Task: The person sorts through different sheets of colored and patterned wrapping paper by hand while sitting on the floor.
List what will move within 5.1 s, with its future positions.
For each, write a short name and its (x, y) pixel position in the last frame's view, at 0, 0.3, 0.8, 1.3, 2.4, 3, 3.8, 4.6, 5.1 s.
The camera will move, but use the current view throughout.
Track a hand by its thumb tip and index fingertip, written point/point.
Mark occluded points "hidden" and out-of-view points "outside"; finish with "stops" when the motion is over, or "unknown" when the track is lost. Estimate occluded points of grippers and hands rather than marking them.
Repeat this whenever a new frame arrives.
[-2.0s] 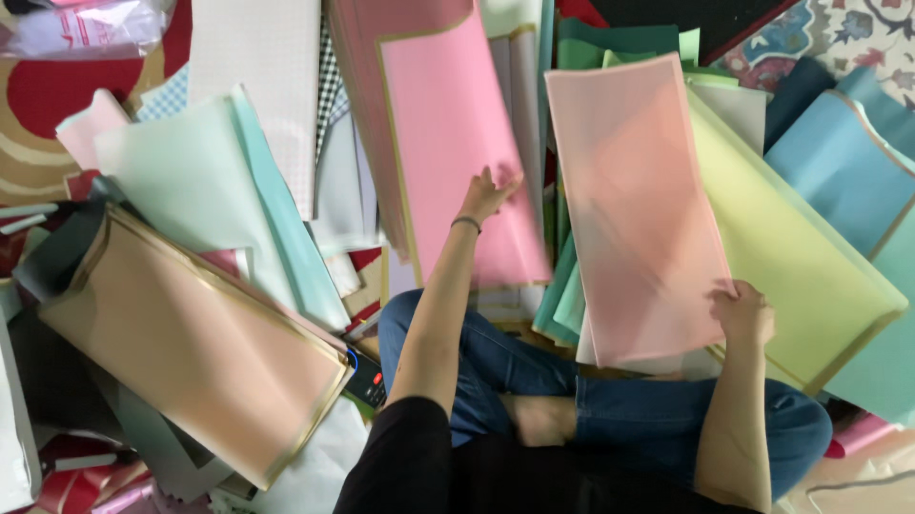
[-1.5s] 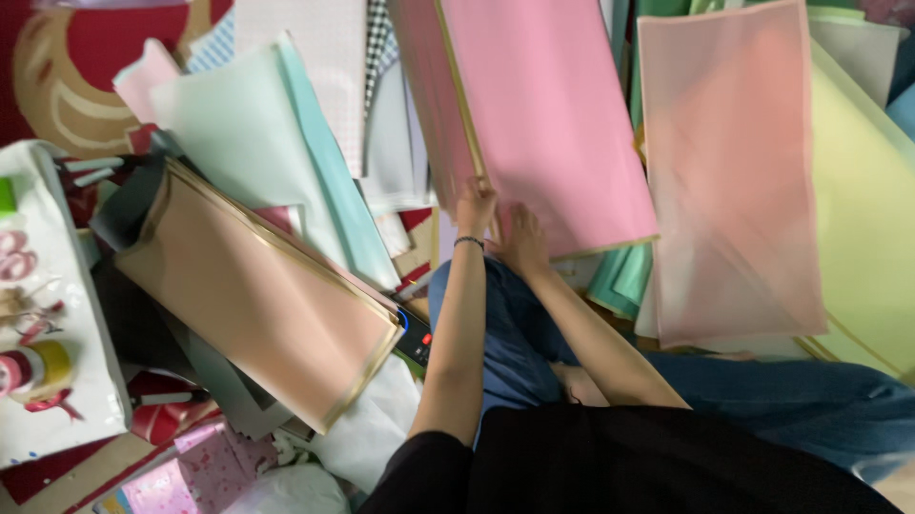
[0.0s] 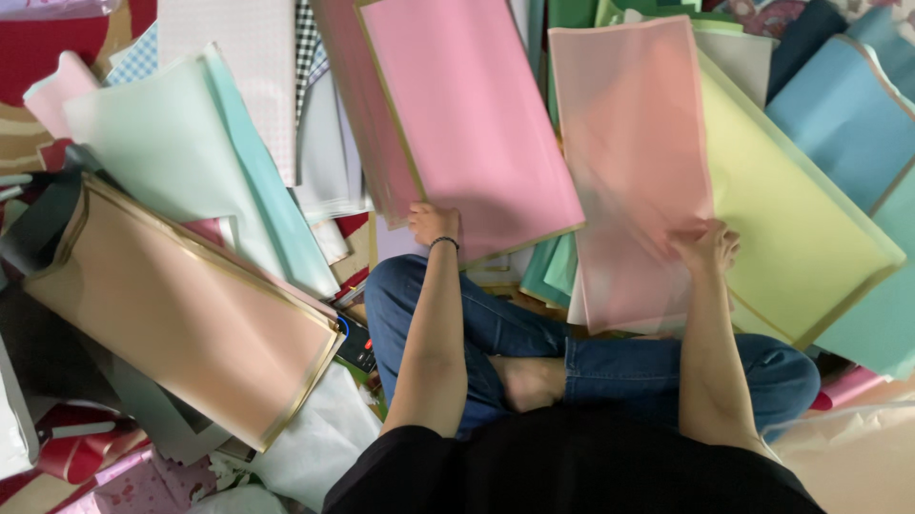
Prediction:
pink wrapping paper with gold border: (469, 121) (466, 116) (457, 125) (407, 81) hidden hidden hidden hidden hidden
translucent blush pink sheet: (633, 171) (634, 173) (596, 133) (511, 187) (406, 113) (410, 135) (410, 135) (410, 135) hidden
peach gold-bordered wrapping sheets: (186, 311) (186, 311) (186, 311) (186, 311) (186, 311) (185, 304) (202, 295) (411, 219) (457, 219)
left hand: (455, 218)/(420, 212) (459, 221)/(410, 215) (461, 199)/(439, 193) (463, 209)/(438, 202) (353, 146)/(336, 138) (235, 390)/(206, 413) (231, 373)/(199, 383) (400, 295)/(378, 275) (409, 309)/(402, 264)
right hand: (660, 240)/(710, 225) (683, 237)/(701, 224) (546, 211)/(542, 204) (451, 264)/(449, 267) (442, 178)/(457, 135) (481, 224)/(492, 194) (366, 303)/(362, 282) (530, 208)/(506, 225) (497, 281)/(534, 237)

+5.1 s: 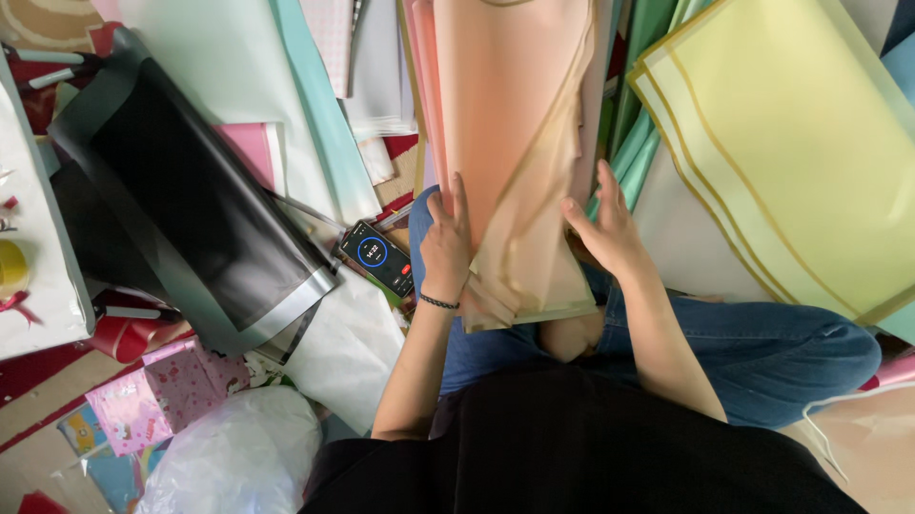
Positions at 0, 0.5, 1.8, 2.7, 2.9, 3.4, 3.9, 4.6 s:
peach gold-bordered wrapping sheets: (515, 150) (531, 154) (657, 106) (757, 131) stops
salmon pink wrapping sheets: (426, 93) (439, 124) (498, 44) (467, 77) (473, 91) (472, 104) (478, 84) (466, 62)
hot pink white-bordered wrapping paper: (252, 151) (252, 151) (252, 151) (252, 151) (252, 151) (252, 151) (246, 144) (224, 160)
black wrapping paper with frosted border: (193, 193) (193, 193) (193, 193) (193, 193) (193, 193) (193, 193) (193, 193) (170, 170)
left hand: (454, 237)/(456, 188) (467, 222)/(461, 184) (590, 82)/(584, 24) (458, 96)/(429, 85) (414, 143)/(381, 129) (299, 182)/(270, 151) (274, 144)/(259, 124) (154, 89)/(148, 53)
right hand: (562, 210)/(603, 172) (458, 238)/(488, 208) (699, 95)/(695, 57) (838, 152)/(884, 130) (629, 135)/(633, 111) (530, 139)/(557, 102) (553, 147)/(580, 109) (538, 123)/(544, 103)

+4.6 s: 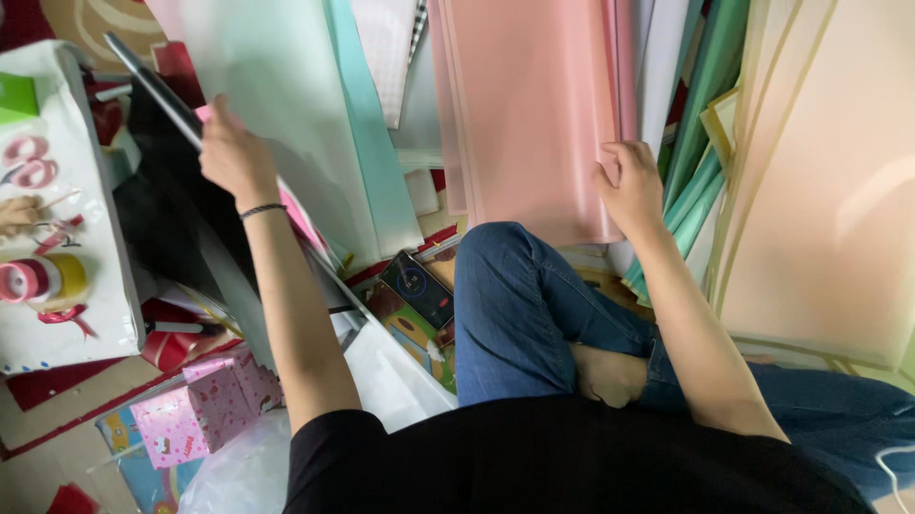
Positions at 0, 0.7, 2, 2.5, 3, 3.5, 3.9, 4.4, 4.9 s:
salmon pink wrapping sheets: (526, 107) (608, 47) (517, 105) (543, 100) (528, 98) (490, 110) (461, 97) (423, 81) (469, 81)
hot pink white-bordered wrapping paper: (279, 193) (538, 125) (681, 119) (766, 123) (765, 105) (715, 108) (661, 76) (602, 35) (636, 19)
black wrapping paper with frosted border: (222, 193) (256, 208) stops
left hand: (220, 125)/(218, 90) (642, 281)/(642, 234) (493, 139)/(475, 133) (493, 156)/(482, 143) (455, 147)/(458, 141) (418, 150)/(428, 129) (403, 151)/(400, 130) (371, 124)/(372, 98) (414, 126)/(418, 100)
right hand: (595, 172)/(603, 153) (602, 179)/(614, 135) (752, 147)/(764, 130) (840, 157)/(843, 135) (834, 127)/(826, 109) (766, 139)/(768, 120) (680, 119)/(692, 95) (632, 75)/(645, 47) (538, 125)/(568, 109)

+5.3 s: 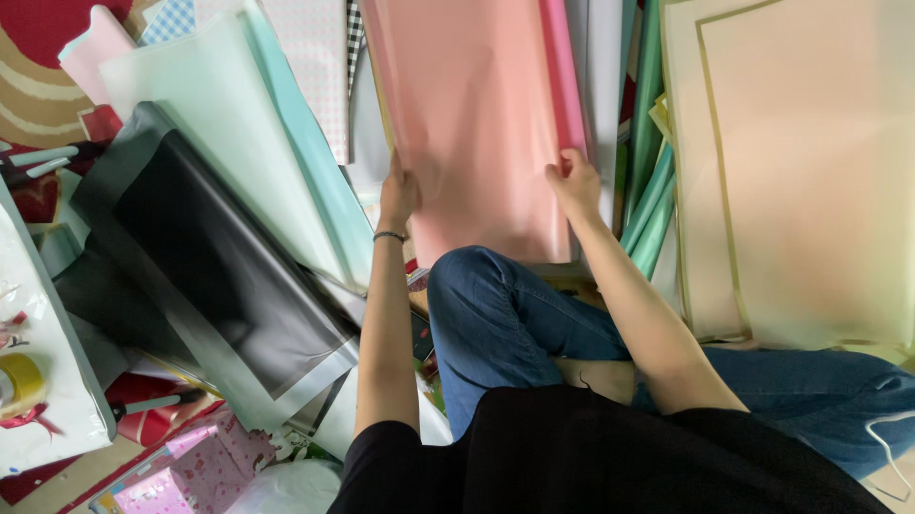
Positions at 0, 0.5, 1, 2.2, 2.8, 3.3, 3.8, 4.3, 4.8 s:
salmon pink wrapping sheets: (472, 121) (486, 104) (489, 119) (433, 120) (426, 102) (420, 98) (416, 99) (435, 94) (487, 92)
hot pink white-bordered wrapping paper: (563, 79) (563, 79) (563, 79) (550, 53) (514, 43) (493, 39) (470, 43) (525, 61) (599, 41)
lavender gold-bordered wrapping paper: (589, 100) (589, 100) (589, 100) (589, 100) (589, 100) (598, 94) (588, 109) (679, 132) (805, 165)
white gold-bordered wrapping sheets: hidden hidden hidden (617, 126) (609, 103) (608, 103) (607, 129) (716, 146) (838, 227)
left hand: (411, 174)/(397, 141) (430, 167)/(417, 136) (432, 169)/(414, 162) (545, 126)/(509, 116) (514, 117)/(491, 112) (509, 119)/(483, 114) (503, 118)/(476, 109) (533, 107)/(518, 96) (630, 128)/(600, 76)
right hand: (542, 165)/(557, 154) (570, 139)/(583, 136) (569, 172)/(583, 139) (529, 182)/(541, 129) (580, 149)/(626, 122) (587, 152)/(606, 118) (572, 143)/(588, 129) (685, 118)/(701, 101) (796, 190)/(821, 174)

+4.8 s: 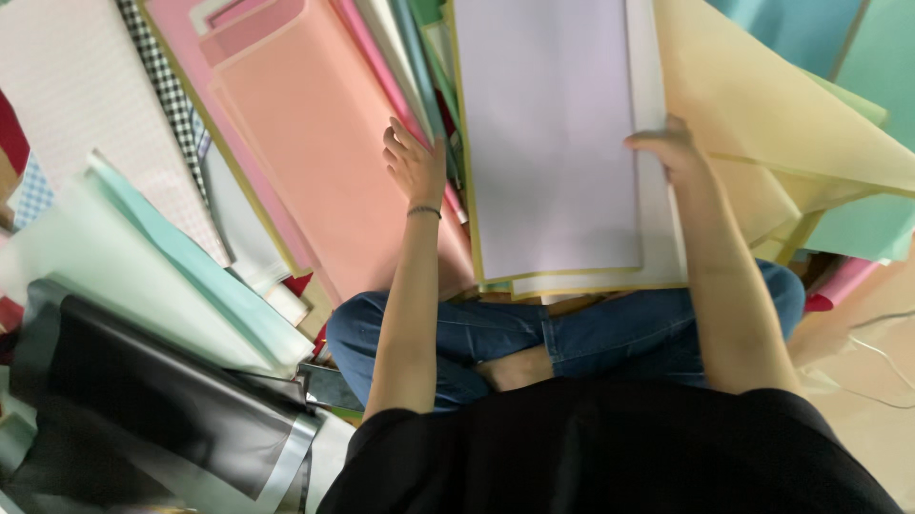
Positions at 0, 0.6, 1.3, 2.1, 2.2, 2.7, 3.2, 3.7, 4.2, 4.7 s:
salmon pink wrapping sheets: (329, 150) (328, 260) stops
hot pink white-bordered wrapping paper: (379, 79) (303, 15) stops
lavender gold-bordered wrapping paper: (550, 136) (558, 153) (514, 262) (515, 348) (355, 195) (413, 106) (393, 61) (291, 83) (192, 142) (225, 143)
white gold-bordered wrapping sheets: (655, 157) (641, 156) (698, 224) (534, 316) (542, 280) (483, 238) (491, 211) (458, 185) (383, 188) (400, 197)
left hand: (443, 141)/(385, 112) (496, 197)/(484, 185) (468, 293)/(467, 256) (416, 318)/(418, 277) (416, 310)/(424, 269) (421, 261)/(421, 253) (435, 250)/(414, 234) (402, 225)/(384, 209) (377, 259)/(358, 246) (381, 258)/(350, 249)
right hand: (605, 139)/(628, 113) (632, 209)/(643, 184) (750, 235)/(754, 203) (637, 318)/(610, 232) (668, 285)/(654, 219) (566, 288)/(573, 261) (540, 260)/(578, 231) (522, 208)/(519, 165) (450, 147)/(430, 107) (541, 189)/(560, 131)

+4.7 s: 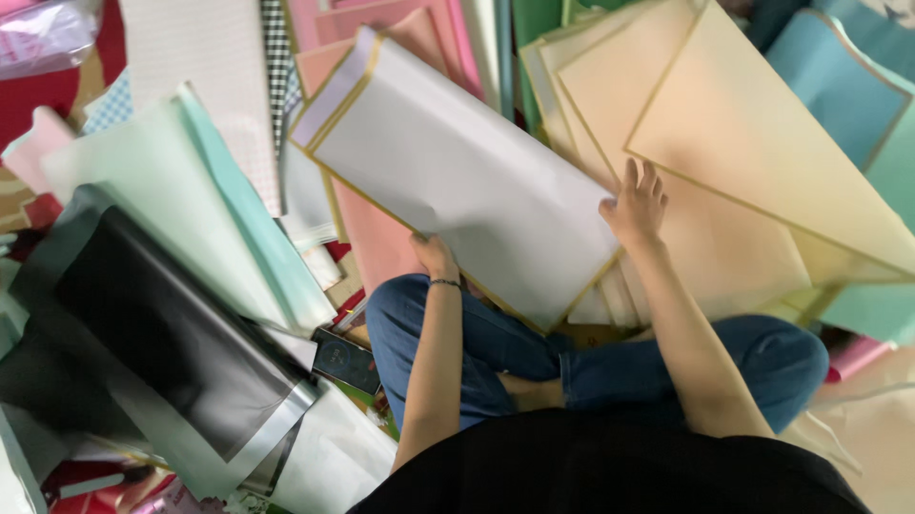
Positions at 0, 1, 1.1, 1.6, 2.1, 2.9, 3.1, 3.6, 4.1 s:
peach gold-bordered wrapping sheets: (708, 171) (676, 174) (673, 169) (661, 174) (653, 170) (662, 153) (669, 170) (658, 158) (706, 174)
left hand: (434, 236)/(405, 222) (412, 227)/(368, 224) (421, 224)/(373, 223) (623, 226)/(590, 219) (637, 212)/(608, 177) (638, 184)/(618, 174) (673, 205)/(660, 187) (680, 189)/(643, 167) (647, 214)/(578, 189)
right hand: (600, 205)/(631, 156) (616, 203)/(634, 199) (643, 193)/(662, 171) (746, 223)/(811, 155) (724, 187)/(732, 177) (613, 251)/(639, 192) (653, 232)/(662, 200) (694, 184)/(696, 171) outside

